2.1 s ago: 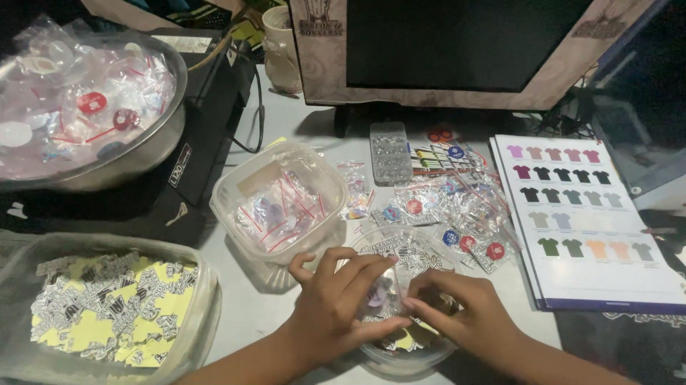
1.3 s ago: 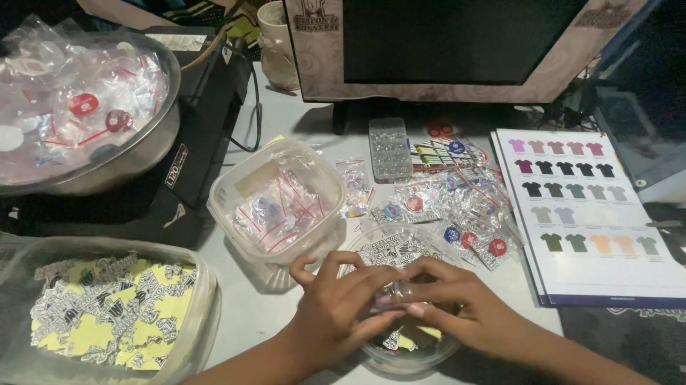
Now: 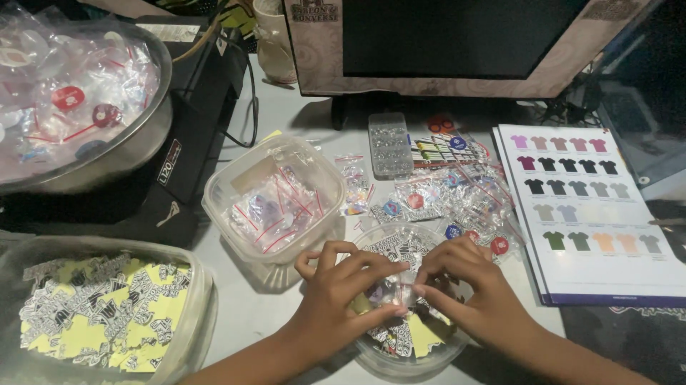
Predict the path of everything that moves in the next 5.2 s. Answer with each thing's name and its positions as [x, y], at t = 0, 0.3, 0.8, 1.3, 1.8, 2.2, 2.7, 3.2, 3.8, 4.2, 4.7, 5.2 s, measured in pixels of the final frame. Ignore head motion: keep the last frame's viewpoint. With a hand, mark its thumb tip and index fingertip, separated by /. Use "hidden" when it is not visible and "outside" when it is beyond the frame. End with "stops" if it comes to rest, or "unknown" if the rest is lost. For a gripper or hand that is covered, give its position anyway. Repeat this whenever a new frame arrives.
small clear zip bag: [392, 290] [392, 288] [383, 281] [381, 280] [381, 280] [385, 282] [390, 288] [388, 288] [385, 288] [389, 294] [388, 293] [382, 283]
left hand: [405, 313]/[407, 271] [405, 315]/[405, 265] [401, 307]/[395, 256] [401, 305]/[394, 256] [401, 304]/[393, 256] [401, 308]/[396, 258] [405, 313]/[400, 267] [404, 316]/[400, 266] [404, 315]/[398, 265] [405, 319]/[403, 273] [407, 317]/[401, 272] [400, 309]/[393, 258]
right hand: [413, 289]/[418, 287] [425, 285]/[418, 274] [422, 306]/[416, 290] [404, 323]/[398, 299] [403, 315]/[409, 306] [420, 287]/[418, 275] [417, 293]/[416, 285] [425, 283]/[418, 281] [426, 292]/[411, 277] [418, 295]/[418, 286] [419, 291]/[411, 289] [413, 298]/[419, 296]

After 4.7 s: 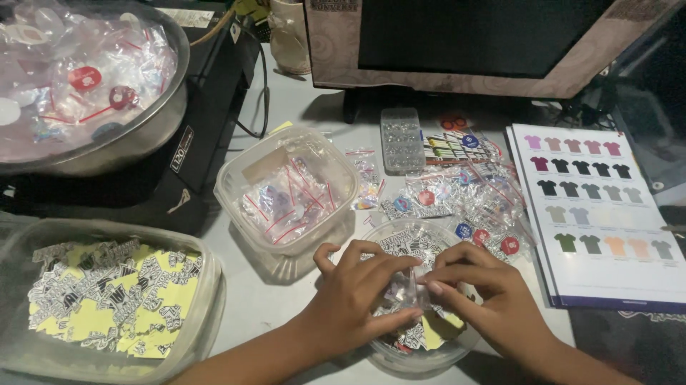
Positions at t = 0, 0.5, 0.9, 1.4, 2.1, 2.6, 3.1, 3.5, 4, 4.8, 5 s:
small clear zip bag: [402, 289] [396, 278] [397, 281] [395, 276] [388, 272] [390, 272] [396, 276] [401, 285] stops
tiny light blue charm: hidden hidden hidden hidden hidden hidden [438, 272] [419, 286] hidden hidden hidden
left hand: [421, 313]/[416, 268] [414, 305]/[408, 253] [416, 306]/[412, 260] [414, 305]/[404, 252] [411, 297]/[400, 249] [413, 300]/[402, 248] [415, 304]/[407, 251] [418, 318]/[413, 265] [416, 313]/[412, 262] stops
right hand: [433, 288]/[424, 285] [425, 294]/[431, 293] [430, 288]/[433, 257] [445, 275]/[440, 265] [407, 317]/[415, 302] [416, 304]/[425, 296] [444, 270]/[447, 268] [425, 288]/[431, 279] [455, 286]/[454, 278] [457, 291]/[459, 284] [456, 279]/[456, 278]

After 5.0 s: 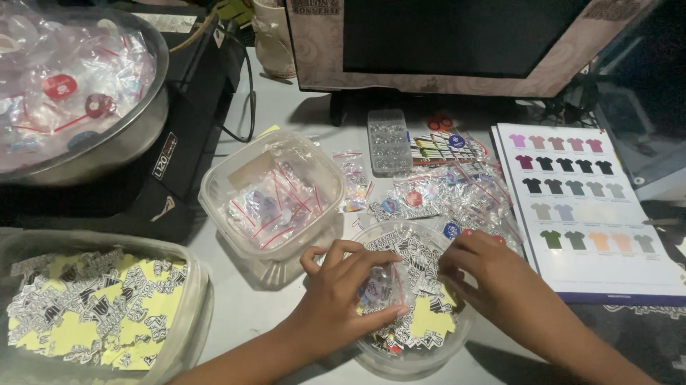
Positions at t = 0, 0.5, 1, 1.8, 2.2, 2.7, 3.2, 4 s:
tiny red charm: hidden [417, 280] [403, 289] hidden hidden hidden hidden hidden
right hand: [442, 279]/[443, 278] [425, 284]/[416, 259] [416, 294]/[415, 283] [437, 286]/[437, 274] [440, 269]/[437, 263] [430, 307]/[427, 284] [430, 295]/[438, 296] [415, 282]/[416, 285]

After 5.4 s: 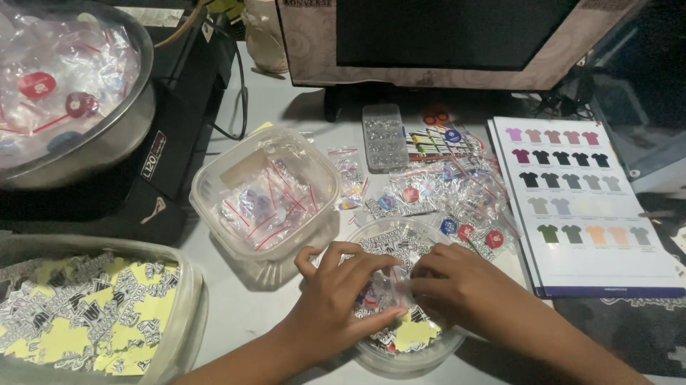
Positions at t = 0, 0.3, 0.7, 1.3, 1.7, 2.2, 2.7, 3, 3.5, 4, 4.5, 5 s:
small clear zip bag: [386, 289] [385, 289] [385, 289] [386, 292] [389, 293] [381, 287] [378, 286] [378, 285] [378, 285] [377, 288] [378, 285] [370, 277]
tiny light blue charm: hidden hidden [417, 278] [411, 282] [397, 286] hidden hidden hidden hidden hidden hidden hidden
left hand: [405, 312]/[396, 267] [404, 311]/[396, 266] [405, 312]/[398, 268] [405, 316]/[396, 268] [407, 318]/[398, 269] [404, 312]/[393, 262] [404, 309]/[389, 259] [403, 307]/[390, 259] [402, 308]/[387, 260] [401, 312]/[391, 262] [401, 310]/[389, 259] [393, 302]/[375, 242]
right hand: [412, 300]/[402, 290] [423, 300]/[416, 295] [437, 282]/[426, 280] [416, 281]/[425, 292] [407, 288]/[417, 295] [423, 274]/[419, 267] [401, 303]/[415, 304] [401, 302]/[412, 307] [402, 305]/[415, 300] [414, 288]/[416, 283] [425, 271]/[420, 266] [427, 268]/[422, 263]

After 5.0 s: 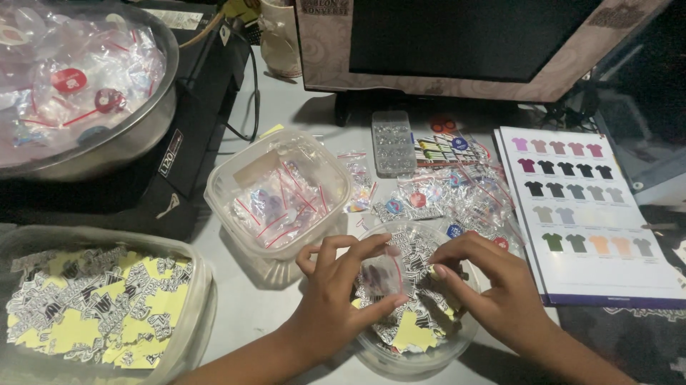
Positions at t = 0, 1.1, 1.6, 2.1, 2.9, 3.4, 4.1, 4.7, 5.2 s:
small clear zip bag: [381, 277] [383, 278] [383, 278] [384, 279] [385, 279] [384, 281] [385, 282] [392, 292] [382, 283]
tiny orange charm: hidden hidden hidden hidden hidden hidden hidden [417, 291] [366, 299]
left hand: [403, 302]/[386, 242] [405, 300]/[395, 252] [406, 301]/[394, 252] [406, 301]/[394, 253] [407, 303]/[396, 256] [408, 306]/[395, 255] [409, 307]/[397, 257] [411, 317]/[403, 271] [408, 306]/[394, 257]
right hand: [436, 270]/[431, 265] [429, 309]/[426, 301] [453, 312]/[443, 304] [448, 317]/[443, 317] [433, 315]/[442, 316] [451, 317]/[451, 322] [432, 318]/[437, 317] [426, 296]/[428, 290] [416, 316]/[414, 309]

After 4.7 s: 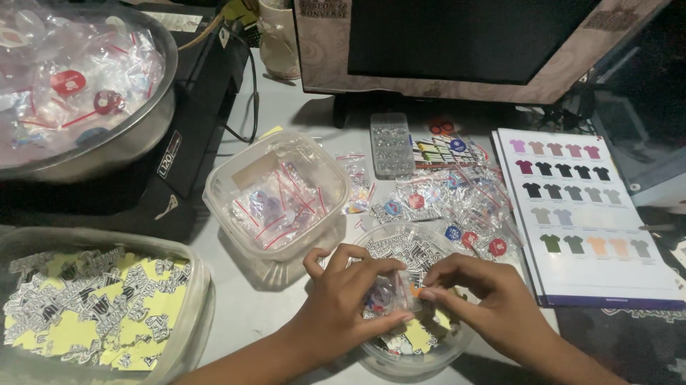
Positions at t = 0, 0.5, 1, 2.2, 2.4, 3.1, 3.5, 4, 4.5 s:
tiny orange charm: [415, 292] [364, 300] [365, 300] hidden hidden hidden hidden hidden hidden
tiny yellow charm: hidden hidden hidden [408, 281] [410, 283] [408, 285] [369, 299] stops
left hand: [409, 318]/[401, 271] [406, 307]/[392, 258] [405, 307]/[392, 260] [410, 318]/[401, 269] [411, 317]/[399, 267] [410, 316]/[401, 267] [407, 310]/[392, 259] stops
right hand: [424, 297]/[426, 290] [414, 316]/[412, 309] [395, 336]/[406, 331] [416, 292]/[416, 282] [422, 285]/[416, 281] [417, 287]/[417, 285] [423, 294]/[425, 294] [412, 339]/[410, 337] [408, 334]/[405, 324]

